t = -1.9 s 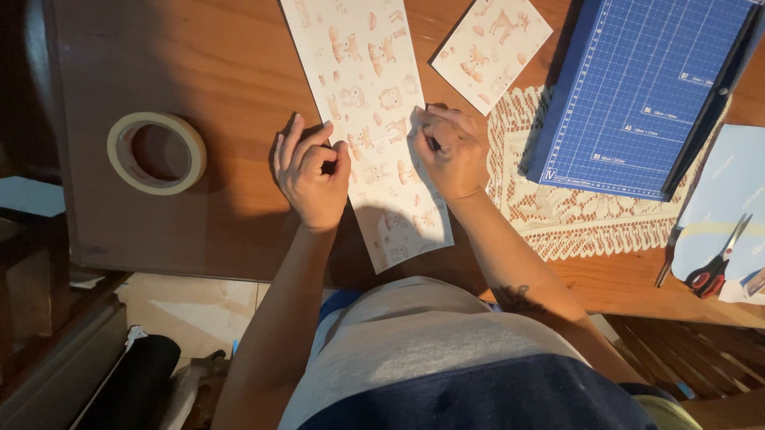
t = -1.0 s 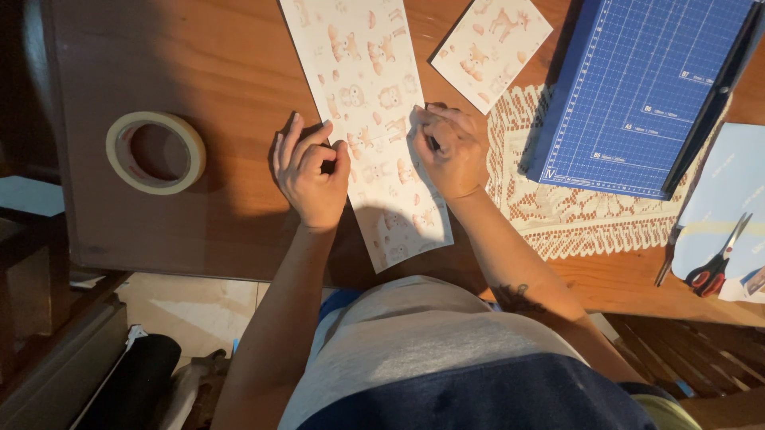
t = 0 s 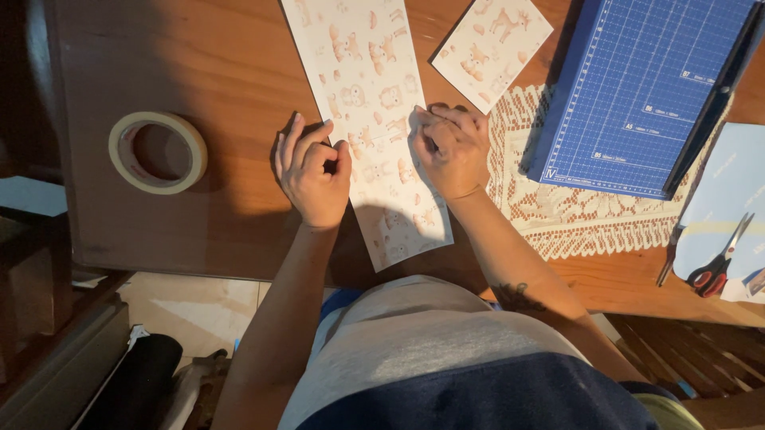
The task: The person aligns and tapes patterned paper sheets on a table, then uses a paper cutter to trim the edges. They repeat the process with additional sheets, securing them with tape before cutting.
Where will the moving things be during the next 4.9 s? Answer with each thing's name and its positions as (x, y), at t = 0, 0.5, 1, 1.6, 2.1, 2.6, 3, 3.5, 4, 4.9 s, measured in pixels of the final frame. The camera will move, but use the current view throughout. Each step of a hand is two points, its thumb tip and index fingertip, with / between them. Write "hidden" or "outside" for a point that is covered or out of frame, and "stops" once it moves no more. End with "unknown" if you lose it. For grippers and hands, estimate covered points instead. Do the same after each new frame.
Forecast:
large animal-patterned paper sheet: (350, 56) (349, 54) (349, 50) (347, 51) (345, 59) (310, 64) (291, 72) (290, 84) (285, 75) (322, 104)
medium animal-patterned paper sheet: (399, 198) (399, 199) (405, 202) (403, 203) (405, 208) (408, 194) (406, 176) (413, 177) (406, 170) (440, 191)
small animal-patterned paper sheet: (493, 48) (493, 48) (493, 48) (493, 48) (493, 48) (463, 54) (515, 97) (470, 214) (474, 217) (552, 179)
left hand: (343, 141)/(338, 163) (343, 139)/(340, 145) (376, 181)/(354, 144) (369, 184)/(341, 151) (366, 183)/(346, 151) (387, 191)/(326, 154) (383, 179)/(321, 154) (392, 178)/(330, 159) (386, 177)/(319, 151) (464, 198)/(436, 169)
right hand: (422, 123)/(426, 135) (436, 119)/(430, 110) (412, 163)/(401, 128) (413, 157)/(417, 122) (423, 133)/(429, 116) (466, 71)/(524, 19) (540, 114)/(566, 95) (494, 219)/(503, 204) (495, 218)/(505, 205) (595, 193)/(578, 190)

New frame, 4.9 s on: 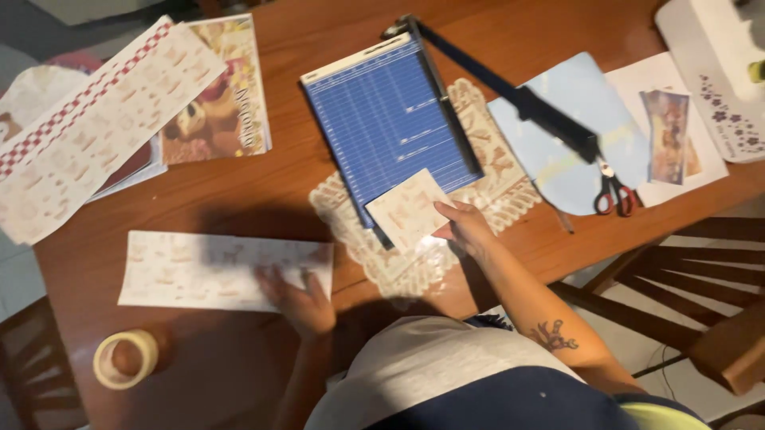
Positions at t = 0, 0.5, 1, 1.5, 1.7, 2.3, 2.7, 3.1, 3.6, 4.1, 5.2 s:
small animal-patterned paper sheet: (411, 210) (446, 206) (440, 184) (435, 194) (441, 225) (445, 237) (444, 238) (438, 231) (438, 202) (448, 198) (443, 190)
blue guillotine paper cutter: (390, 134) (390, 134) (391, 123) (389, 137) (396, 166) (397, 176) stops
left hand: (307, 270)/(272, 264) (468, 240)/(457, 203) (428, 210)/(435, 189) (406, 225)/(373, 178) (408, 255)/(380, 216) (468, 248)/(459, 212) (470, 254)/(459, 213) (456, 264)/(466, 231) (436, 223)/(445, 206) (462, 221)/(458, 177) (458, 215)/(449, 171)
right hand: (433, 203)/(432, 205) (469, 184)/(469, 199) (492, 152)/(495, 160) (473, 162)/(468, 147) (476, 195)/(475, 180) (512, 186)/(552, 137) (527, 172)/(546, 136) (511, 196)/(507, 185) (485, 205)/(490, 208) (480, 194)/(490, 199) (460, 145)/(463, 151)

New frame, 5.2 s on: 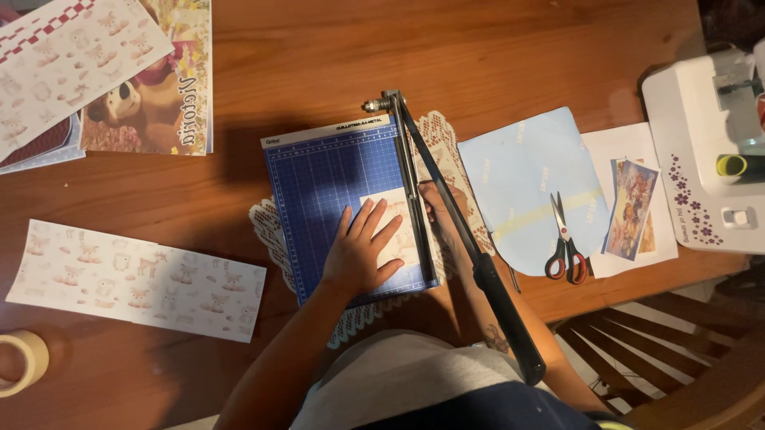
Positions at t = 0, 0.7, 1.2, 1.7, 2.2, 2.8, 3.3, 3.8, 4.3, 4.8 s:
right hand: (420, 186)/(423, 192) (411, 188)/(413, 188) (414, 185)/(416, 188) (420, 184)/(423, 189) (419, 199)/(423, 205) (430, 247)/(437, 248) (557, 284)/(507, 249) (436, 254)/(439, 253) (429, 248)/(432, 253) (430, 249)/(432, 254)

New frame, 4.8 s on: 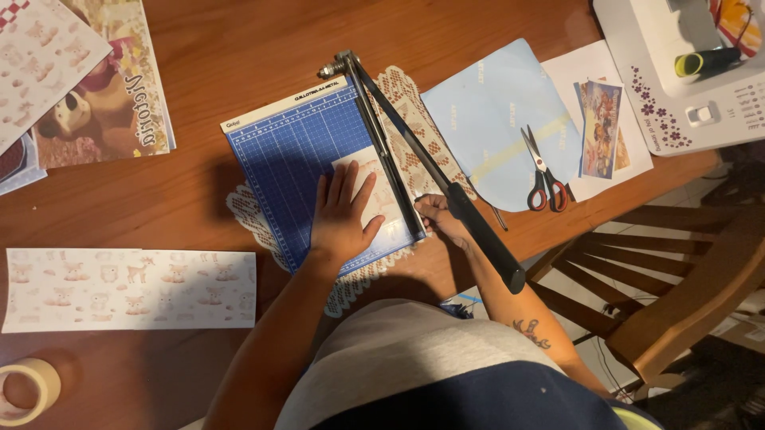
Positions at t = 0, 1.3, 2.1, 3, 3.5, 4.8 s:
right hand: (415, 205)/(418, 210) (516, 229)/(487, 214) (405, 189)/(410, 187) (413, 194)/(415, 196) (413, 193)/(414, 194) (429, 190)/(480, 144)

